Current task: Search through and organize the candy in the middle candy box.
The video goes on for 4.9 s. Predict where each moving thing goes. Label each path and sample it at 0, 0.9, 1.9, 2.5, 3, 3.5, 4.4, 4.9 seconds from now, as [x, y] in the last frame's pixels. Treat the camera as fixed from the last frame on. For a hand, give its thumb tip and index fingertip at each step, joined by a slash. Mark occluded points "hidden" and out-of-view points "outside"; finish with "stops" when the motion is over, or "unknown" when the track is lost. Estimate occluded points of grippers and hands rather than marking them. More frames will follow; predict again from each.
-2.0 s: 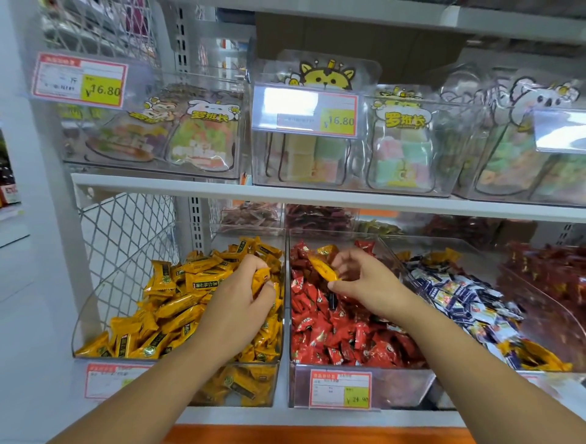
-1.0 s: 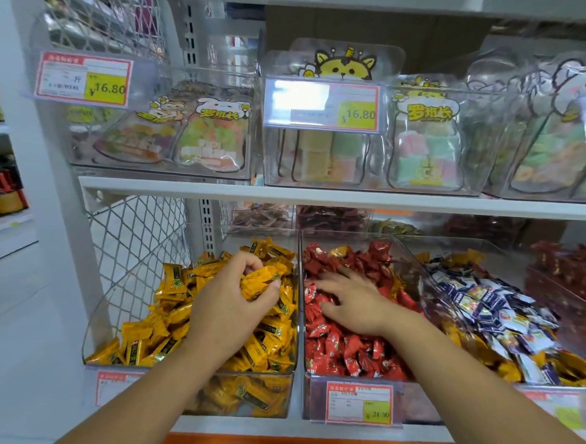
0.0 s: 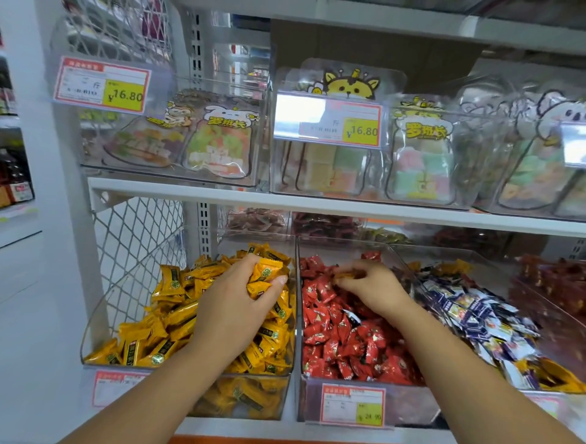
yellow wrapped candy: [266, 271] [268, 273] [270, 277] [290, 264] hidden hidden hidden hidden
yellow wrapped candy: [258, 288] [263, 291] [264, 298] [284, 285] hidden hidden hidden hidden
yellow wrapped candy: [343, 274] [286, 269] [284, 274] [308, 272] hidden hidden hidden hidden
yellow wrapped candy: hidden hidden [312, 274] [326, 265] hidden hidden hidden hidden
yellow wrapped candy: hidden hidden hidden hidden hidden [341, 286] [314, 275] hidden
left hand: [287, 276]/[271, 271] [295, 279]/[265, 258] [287, 284]/[266, 262] [326, 284]/[309, 272] [278, 279]/[250, 235] [309, 301]/[311, 265] [303, 287]/[307, 267] [286, 271]/[290, 253]
right hand: [338, 278]/[335, 272] [320, 297]/[314, 276] [308, 284]/[309, 282] [325, 276]/[324, 265] [352, 280]/[345, 266] [336, 298]/[329, 273] [323, 279]/[319, 257] [351, 252]/[339, 248]

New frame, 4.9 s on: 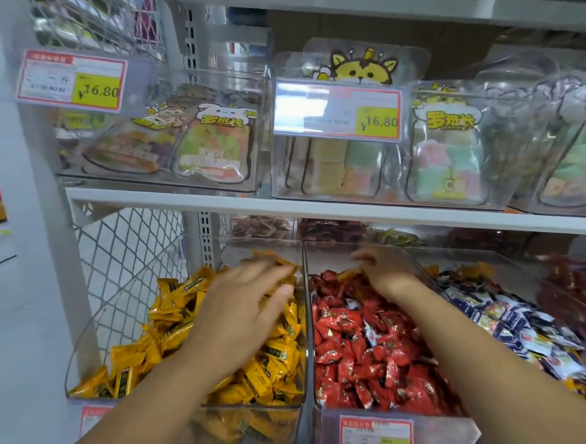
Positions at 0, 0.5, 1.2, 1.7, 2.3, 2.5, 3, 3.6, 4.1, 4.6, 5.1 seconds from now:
left hand: [293, 286]/[297, 263] [308, 316]/[320, 283] [305, 324]/[317, 287] [306, 325]/[317, 286] [314, 327]/[317, 284] [312, 328]/[315, 283] [315, 347]/[309, 288] [317, 362]/[315, 293] [319, 365]/[319, 298] [319, 366]/[320, 302] [328, 360]/[321, 291]
right hand: [363, 258]/[349, 254] [352, 274]/[359, 284] [341, 256]/[334, 249] [354, 305]/[347, 274] [351, 288]/[360, 274] [367, 307]/[363, 271] [368, 305]/[379, 313] [318, 303]/[313, 284] [309, 310]/[308, 292] [311, 313]/[311, 299] [379, 320]/[366, 320]

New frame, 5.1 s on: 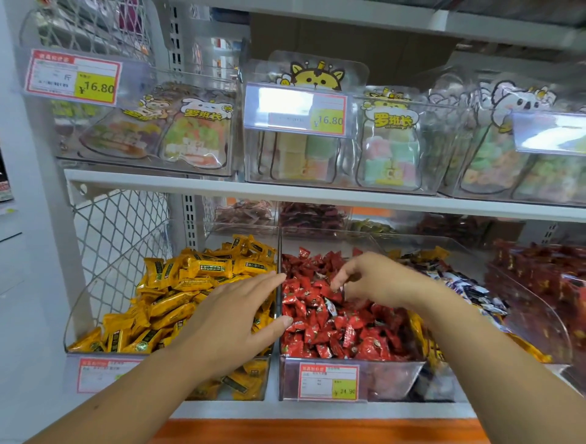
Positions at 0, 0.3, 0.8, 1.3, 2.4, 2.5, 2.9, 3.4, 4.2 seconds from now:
purple and white wrapped candy: hidden hidden hidden hidden [343, 296] [353, 278] hidden hidden hidden
purple and white wrapped candy: hidden hidden hidden hidden [325, 302] [325, 302] [326, 298] [337, 300] hidden
left hand: [291, 316]/[289, 264] [292, 318]/[290, 266] [295, 312]/[292, 259] [292, 308]/[291, 259] [294, 309]/[291, 263] [294, 310]/[291, 262] [294, 310]/[290, 262] [296, 310]/[290, 262] [296, 300]/[294, 257]
right hand: [341, 291]/[330, 290] [327, 311]/[318, 294] [420, 259]/[418, 243] [317, 279]/[311, 268] [350, 308]/[333, 288] [357, 286]/[337, 273] [322, 303]/[312, 293] [329, 304]/[323, 298] [409, 261]/[409, 241]

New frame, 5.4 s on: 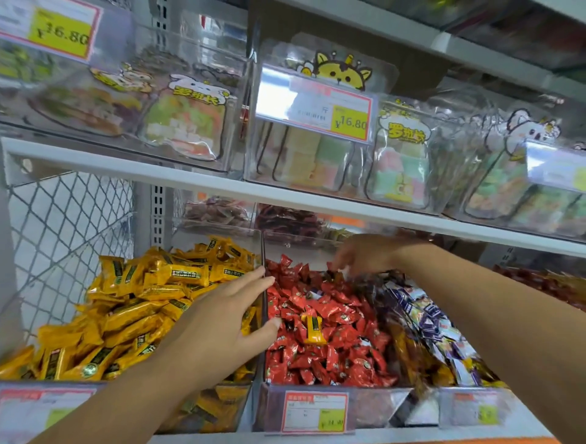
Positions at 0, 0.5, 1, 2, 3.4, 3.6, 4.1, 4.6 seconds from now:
yellow wrapped candy: [314, 329] [314, 329] [314, 329] [314, 329] [296, 278] [211, 243] hidden hidden
yellow wrapped candy: hidden hidden [325, 265] [316, 260] [309, 257] [222, 229] hidden hidden
left hand: [286, 315]/[280, 263] [283, 314]/[278, 262] [283, 314]/[280, 263] [283, 315]/[281, 264] [214, 309]/[221, 266] [191, 305]/[195, 274] [202, 296]/[195, 256] [292, 324]/[288, 275]
right hand: [349, 272]/[328, 269] [339, 303]/[316, 279] [324, 290]/[299, 266] [318, 268]/[331, 274] [304, 275]/[287, 257] [220, 243]/[204, 217] [260, 249]/[249, 239] [320, 380]/[301, 298]

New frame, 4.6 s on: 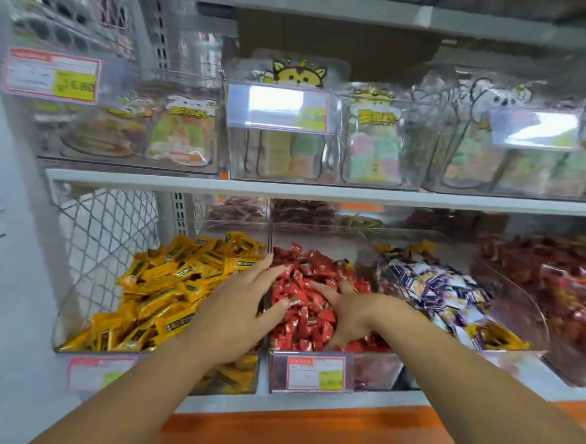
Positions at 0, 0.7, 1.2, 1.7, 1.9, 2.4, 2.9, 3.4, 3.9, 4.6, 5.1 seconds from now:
purple and white wrapped candy: hidden [312, 291] [311, 285] [315, 277] [341, 245] hidden hidden hidden hidden hidden hidden
purple and white wrapped candy: hidden [334, 316] [334, 316] [334, 316] [334, 316] [334, 316] [334, 316] [335, 314] [326, 252] [357, 246] hidden
right hand: [328, 351]/[308, 280] [339, 286]/[331, 282] [308, 297]/[306, 283] [311, 283]/[307, 274] [339, 250]/[334, 244] [362, 270]/[353, 268] [336, 300]/[329, 290] [337, 324]/[323, 311] [318, 254]/[312, 253] [341, 253]/[339, 246] [395, 274]/[390, 252]

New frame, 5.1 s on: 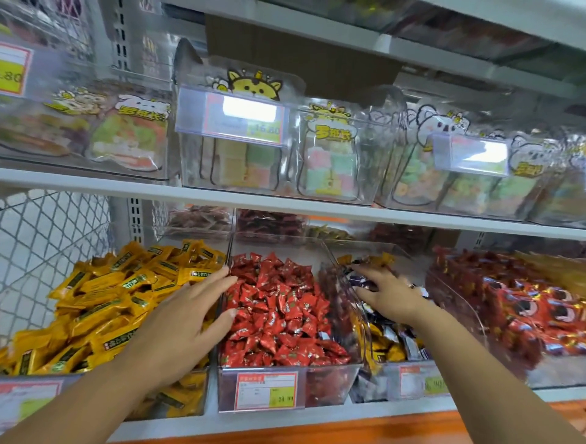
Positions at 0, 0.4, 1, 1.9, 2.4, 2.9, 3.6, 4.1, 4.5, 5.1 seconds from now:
right hand: [353, 285]/[350, 264] [335, 268]/[342, 256] [238, 279]/[241, 255] [280, 268]/[276, 268] [317, 240]/[306, 237] [268, 296]/[260, 281] [225, 324]/[225, 292] [274, 276]/[266, 266] [271, 278]/[262, 274] [269, 314]/[253, 292]

